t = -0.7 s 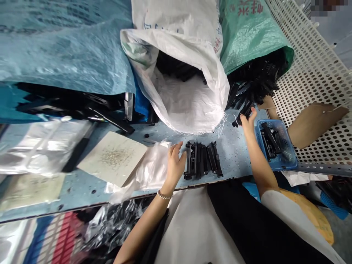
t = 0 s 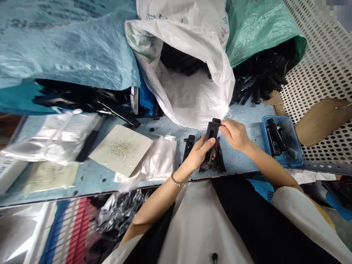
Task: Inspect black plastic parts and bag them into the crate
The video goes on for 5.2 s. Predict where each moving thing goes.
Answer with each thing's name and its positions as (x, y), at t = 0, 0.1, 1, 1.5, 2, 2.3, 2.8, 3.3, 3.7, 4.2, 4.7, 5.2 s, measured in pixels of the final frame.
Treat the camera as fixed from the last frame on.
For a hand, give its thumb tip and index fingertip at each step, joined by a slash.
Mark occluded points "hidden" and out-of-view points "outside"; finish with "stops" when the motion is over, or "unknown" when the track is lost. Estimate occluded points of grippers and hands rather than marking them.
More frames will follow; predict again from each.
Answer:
black plastic part: hidden hidden hidden hidden hidden (208, 142) (192, 136) (178, 146) (189, 151) (196, 142) (170, 148) (165, 151)
black plastic part: (211, 141) (203, 138) (188, 140) (188, 147) (188, 147) (188, 147) hidden hidden hidden hidden hidden hidden
left hand: (214, 136)/(215, 143) (206, 131)/(208, 138) (191, 133)/(185, 130) (186, 147)/(182, 138) unknown
right hand: (219, 125)/(220, 129) (213, 130)/(214, 136) (203, 156)/(207, 152) (248, 99)/(248, 101) (224, 139)/(223, 137) (213, 133)/(216, 134) (202, 147)/(208, 148) (223, 123)/(225, 128) (203, 153)/(204, 150) (200, 160)/(199, 151) (175, 165)/(174, 159) (169, 165)/(169, 161)

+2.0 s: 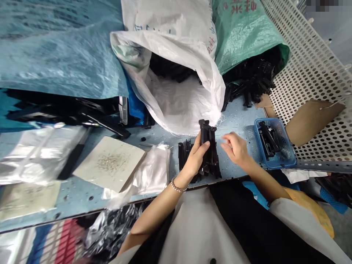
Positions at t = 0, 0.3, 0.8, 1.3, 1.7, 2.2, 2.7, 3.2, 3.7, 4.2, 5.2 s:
black plastic part: hidden (202, 149) (186, 144) (172, 154) (184, 158) (190, 149) (163, 158) (158, 161) (156, 157) (159, 162) (173, 186)
right hand: (218, 146)/(217, 143) (207, 140)/(210, 140) (196, 155)/(203, 155) (217, 128)/(219, 134) (198, 160)/(199, 157) (195, 168)/(194, 159) (168, 176)/(168, 169) (163, 176)/(162, 171) (161, 168)/(161, 169) (165, 174)/(165, 174) (190, 187)/(177, 201)

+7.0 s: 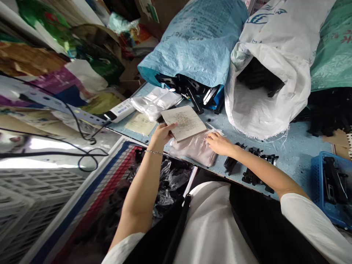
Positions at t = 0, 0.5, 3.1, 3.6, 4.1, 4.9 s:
square beige tile: (184, 122) (151, 134) (185, 124) stops
stack of clear plastic bags: (195, 148) (189, 139) (195, 139) (198, 141) (207, 144) (207, 144)
black plastic part: (233, 160) (233, 160) (233, 160) (233, 160) (230, 157) (222, 159)
left hand: (178, 124)/(174, 120) (150, 137)/(159, 137) (173, 126)/(176, 123) (173, 124)/(167, 119) (209, 145)/(205, 139) (201, 144)/(204, 144)
right hand: (210, 145)/(206, 142) (215, 141)/(203, 142) (207, 160)/(204, 156) (215, 153)/(208, 151) (241, 152)/(232, 146) (226, 161)/(218, 168)

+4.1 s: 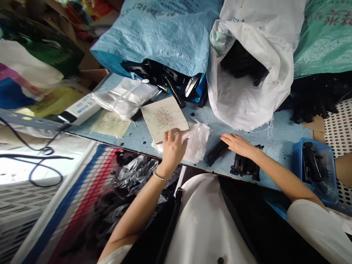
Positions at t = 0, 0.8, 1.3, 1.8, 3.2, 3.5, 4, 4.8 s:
black plastic part: (218, 151) (208, 155) (202, 149) hidden hidden hidden hidden hidden
black plastic part: (238, 163) (238, 163) (238, 163) (239, 157) (204, 157) (210, 149) (175, 165) hidden
black plastic part: (247, 165) (247, 165) (247, 165) (247, 165) (247, 165) (247, 165) (247, 165) (240, 156)
small clear plastic bag: hidden hidden hidden hidden (197, 141) (209, 144) (179, 161) hidden
left hand: (194, 142)/(189, 135) (185, 141)/(189, 141) (198, 167)/(210, 157) (134, 180)/(136, 177) (190, 154)/(201, 144) (198, 165)/(209, 156) (170, 178)/(168, 163) (195, 152)/(195, 153)
right hand: (229, 145)/(219, 140) (213, 157)/(205, 164) (204, 154)/(204, 160) (241, 151)/(237, 146) (203, 165)/(204, 155) (216, 152)/(211, 147) (196, 183)/(189, 181) (237, 164)/(243, 150)

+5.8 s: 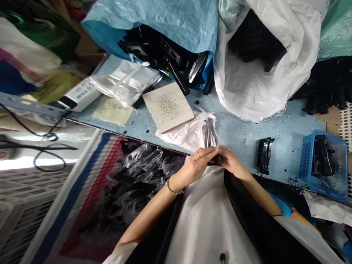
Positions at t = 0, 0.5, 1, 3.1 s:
black plastic part: (210, 141) (160, 180) hidden hidden
black plastic part: (265, 155) (265, 155) (258, 159) hidden
small clear plastic bag: (208, 135) (165, 170) hidden hidden
left hand: (206, 159)/(219, 150) (158, 176)/(162, 170) (167, 157)/(169, 160) unknown
right hand: (217, 147)/(216, 149) (240, 155)/(233, 147) (266, 148)/(256, 144) (250, 128)/(249, 118)

